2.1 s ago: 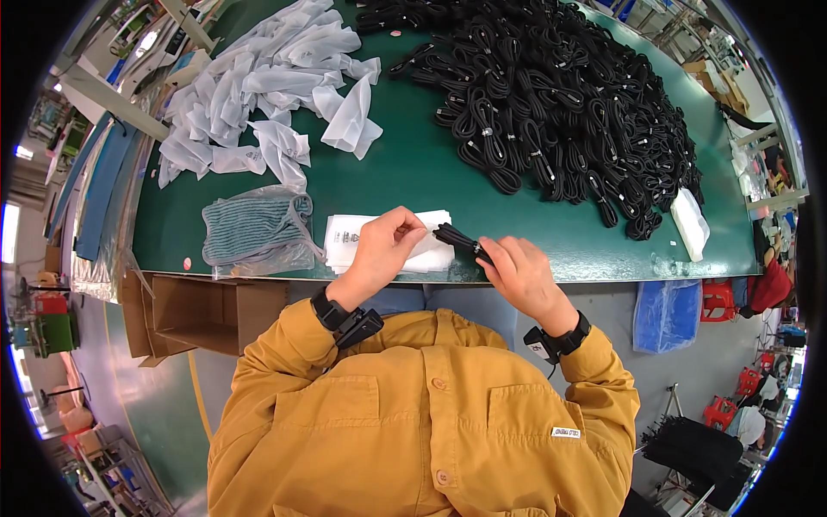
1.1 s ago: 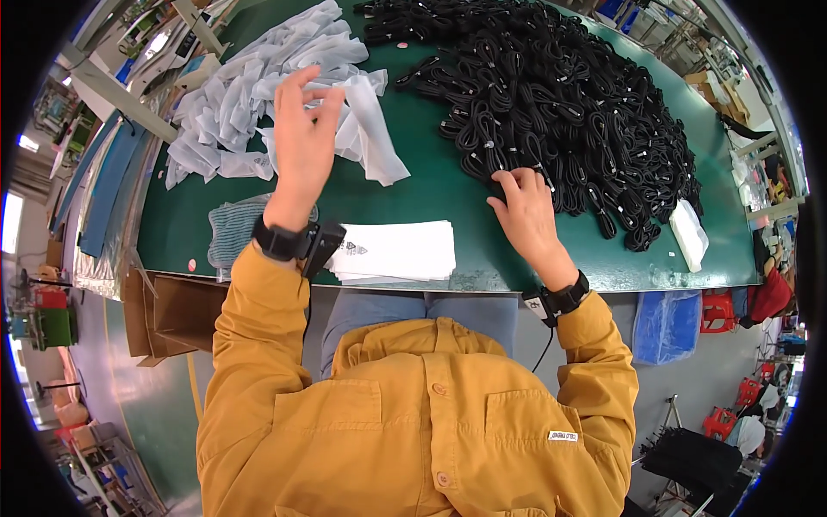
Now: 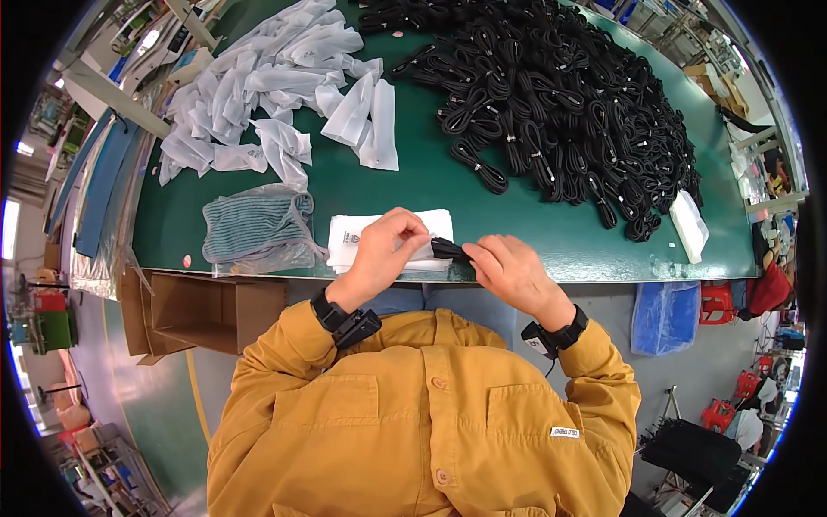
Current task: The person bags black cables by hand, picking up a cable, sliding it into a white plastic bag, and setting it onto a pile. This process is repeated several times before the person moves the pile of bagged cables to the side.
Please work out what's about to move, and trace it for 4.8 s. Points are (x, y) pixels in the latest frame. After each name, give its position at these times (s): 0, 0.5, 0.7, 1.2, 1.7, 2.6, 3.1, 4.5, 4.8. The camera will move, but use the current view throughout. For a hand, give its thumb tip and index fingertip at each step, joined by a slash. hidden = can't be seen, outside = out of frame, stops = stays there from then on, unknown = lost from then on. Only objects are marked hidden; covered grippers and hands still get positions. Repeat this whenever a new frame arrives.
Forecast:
white plastic bag: (388, 240) (396, 220) (419, 239) (386, 121) (404, 103) stops
coiled black cable: (479, 165) (479, 165) (479, 165) (475, 165) (481, 198) (466, 239) (465, 259) hidden hidden
white plastic bag: hidden (348, 239) (348, 239) (348, 239) (389, 240) (387, 238) (388, 221) (370, 96) (370, 96)
coiled black cable: hidden hidden hidden hidden hidden hidden hidden (497, 204) (462, 235)
white plastic bag: hidden hidden hidden hidden hidden hidden (350, 242) (389, 241) (388, 241)
left hand: (423, 241)/(420, 237) (432, 244)/(430, 241) (434, 233)/(431, 229) (364, 90)/(371, 92) (436, 244)/(430, 236) (427, 240)/(422, 235) (437, 245)/(434, 241) (432, 244)/(429, 236) (425, 239)/(422, 235)
right hand: (479, 257)/(472, 244) (477, 240)/(469, 246) (467, 241)/(461, 226) (482, 178)/(479, 157) (493, 210)/(492, 190) (487, 257)/(480, 233) (471, 253)/(464, 237) (501, 215)/(507, 178) (476, 249)/(466, 220)

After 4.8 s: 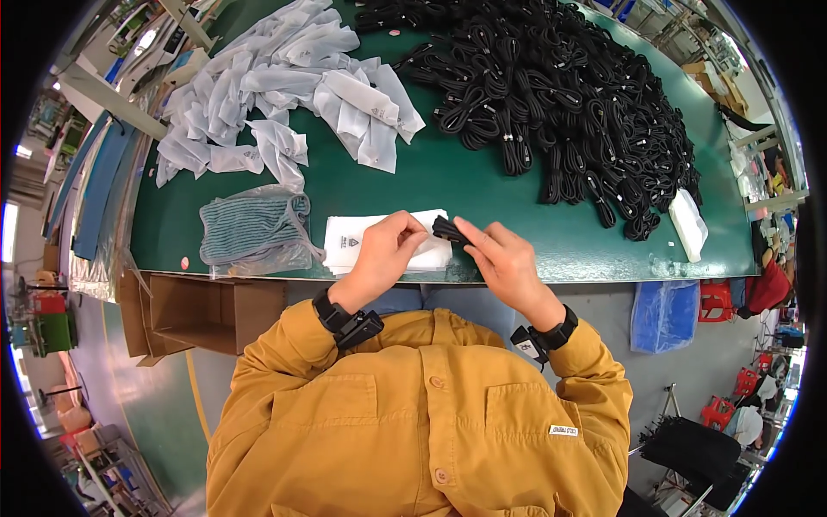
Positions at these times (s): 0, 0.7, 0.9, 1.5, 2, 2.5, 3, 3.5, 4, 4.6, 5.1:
coiled black cable: (459, 235) (459, 226) (450, 200) hidden hidden hidden hidden hidden hidden hidden hidden
white plastic bag: (385, 242) (414, 232) (423, 209) (326, 152) stops
coiled black cable: hidden hidden hidden hidden (486, 203) (465, 241) (475, 252) (445, 192) hidden hidden hidden
white plastic bag: hidden hidden (400, 243) (400, 243) (386, 242) (385, 242) (391, 226) (424, 208) (347, 101) stops
left hand: (422, 238)/(419, 235) (433, 222)/(431, 216) (428, 193)/(426, 191) (406, 197)/(406, 175) (428, 246)/(423, 242) (421, 238)/(419, 236) (434, 252)/(434, 247) (420, 185)/(420, 186) (340, 105)/(337, 95) (430, 250)/(425, 244) (422, 236)/(418, 234)
right hand: (474, 248)/(463, 220) (454, 232)/(454, 217) (454, 209)/(458, 193) (479, 147)/(482, 132) (492, 220)/(498, 213) (490, 261)/(491, 250) (473, 259)/(474, 244) (456, 209)/(463, 187) (479, 141)/(484, 123) (482, 150)/(490, 132) (482, 229)/(475, 204)

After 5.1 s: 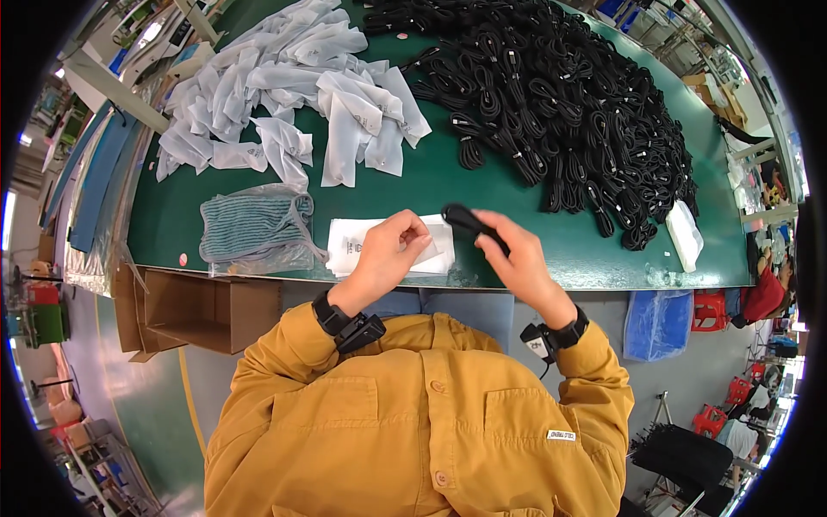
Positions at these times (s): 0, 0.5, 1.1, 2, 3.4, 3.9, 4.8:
coiled black cable: (476, 227) (469, 265) (459, 201) hidden hidden hidden hidden
white plastic bag: (388, 243) (393, 233) (439, 211) (318, 133) (318, 133) (318, 133) hidden
coiled black cable: hidden hidden hidden (477, 191) (456, 261) (454, 242) hidden
white plastic bag: hidden hidden (406, 254) (388, 245) (386, 226) (420, 240) (383, 119)
left hand: (425, 240)/(421, 238) (437, 257)/(435, 253) (428, 186)/(430, 191) (431, 253)/(429, 243) (433, 253)/(432, 250) (430, 230)/(428, 225) (354, 89)/(362, 87)
right hand: (485, 236)/(479, 210) (472, 265)/(461, 256) (472, 213)/(469, 195) (490, 199)/(489, 188) (471, 267)/(463, 251) (462, 256)/(457, 240) (509, 174)/(514, 154)

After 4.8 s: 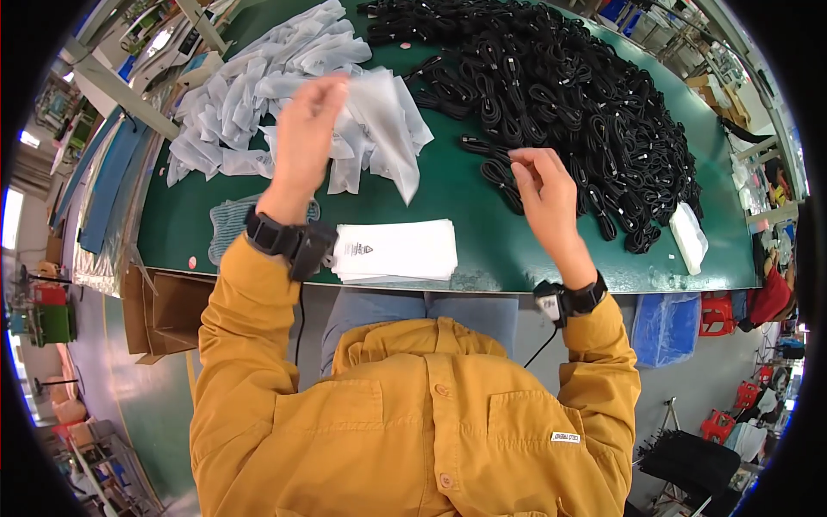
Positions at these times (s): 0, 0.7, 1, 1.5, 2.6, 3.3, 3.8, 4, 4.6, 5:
white plastic bag: (385, 129) (362, 142) (362, 142) (362, 142) (362, 142) (362, 142) hidden hidden hidden hidden
coiled black cable: (505, 185) (484, 228) (479, 233) (472, 238) (466, 241) (420, 211) hidden hidden hidden hidden
white plastic bag: (394, 249) (393, 249) (394, 249) (393, 249) (416, 239) (424, 184) hidden hidden hidden hidden
pile of bagged cables: (280, 96) (280, 96) (280, 96) (280, 96) (280, 96) (280, 96) (273, 91) (264, 94) (254, 79) (249, 76)
left hand: (356, 101)/(364, 98) (436, 260)/(431, 256) (437, 255)/(432, 251) (432, 251)/(428, 249) (442, 237)/(438, 232) (405, 139)/(414, 148) (347, 194)/(373, 125) (332, 194)/(362, 123) (298, 146)/(314, 85) (309, 146)/(323, 89)
right hand: (509, 179)/(513, 160) (490, 242)/(491, 218) (487, 250)/(485, 214) (489, 255)/(472, 224) (464, 251)/(460, 234) (471, 213)/(476, 179) (398, 191)/(401, 120) (367, 181)/(372, 114) (323, 130)/(329, 79) (375, 32)/(379, 24)

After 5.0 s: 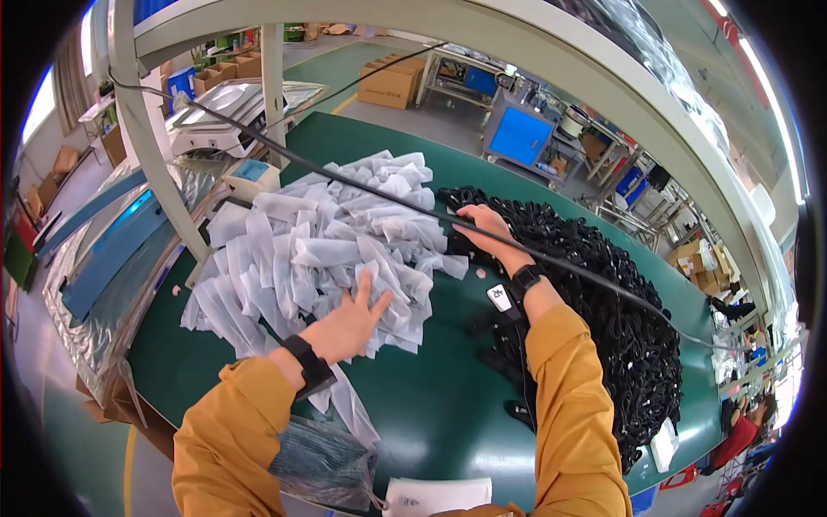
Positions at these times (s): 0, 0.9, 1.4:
pile of bagged cables: (317, 252) (319, 256) (326, 268)
right hand: (451, 234)/(455, 222) (462, 273)/(469, 243) (498, 365)/(498, 332)

